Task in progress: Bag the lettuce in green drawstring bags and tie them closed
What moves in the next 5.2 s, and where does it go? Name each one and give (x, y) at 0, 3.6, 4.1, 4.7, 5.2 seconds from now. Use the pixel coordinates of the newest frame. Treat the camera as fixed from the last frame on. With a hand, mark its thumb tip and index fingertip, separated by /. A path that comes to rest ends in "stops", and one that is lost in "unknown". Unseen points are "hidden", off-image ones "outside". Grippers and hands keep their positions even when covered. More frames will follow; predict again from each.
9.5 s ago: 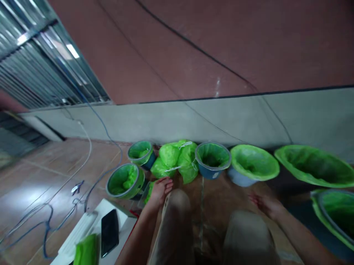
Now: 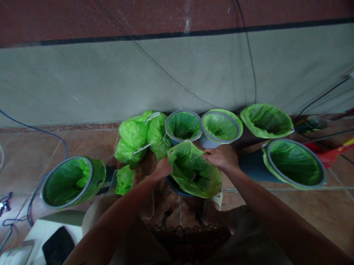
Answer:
left hand: (172, 167)/(173, 165) (174, 146)/(175, 142) (164, 142)/(165, 136) (166, 124)/(171, 120) (193, 136)/(195, 127)
right hand: (202, 156)/(202, 158) (206, 169)/(204, 164) (209, 181)/(203, 176) (224, 142)/(218, 126) (183, 151)/(186, 152)

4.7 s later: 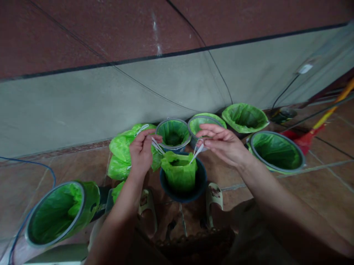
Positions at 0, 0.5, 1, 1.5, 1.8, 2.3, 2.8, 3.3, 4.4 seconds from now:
green drawstring bag: (179, 172) (179, 177) (188, 176) (187, 178) (184, 180) (179, 175) (180, 176) (180, 174) (177, 173)
left hand: (151, 135)/(156, 131) (177, 142)/(180, 134) (189, 157)/(192, 163) (192, 164)/(199, 163) (194, 159)/(196, 166) (182, 152)/(183, 154) (179, 158)/(184, 156) (178, 153)/(182, 149) (172, 145)/(169, 155)
right hand: (204, 144)/(197, 131) (172, 158)/(175, 159) unknown

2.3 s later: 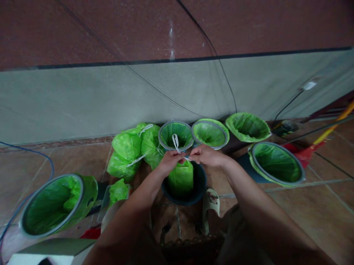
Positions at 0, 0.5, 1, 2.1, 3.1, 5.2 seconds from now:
left hand: (186, 155)/(187, 157) (183, 161)/(188, 159) (182, 155)/(187, 152) (178, 147)/(173, 156) (185, 153)/(186, 156) (182, 159)/(183, 161)
right hand: (188, 159)/(193, 164) (185, 158)/(181, 159) (185, 155)/(183, 156) (186, 147)/(189, 152) (184, 159)/(179, 156) (182, 160)/(183, 158)

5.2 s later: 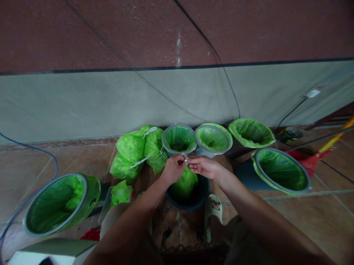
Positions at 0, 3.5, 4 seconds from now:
green drawstring bag: (184, 182) (140, 172) (140, 172)
left hand: (186, 162)/(187, 165) (160, 165)/(160, 159) unknown

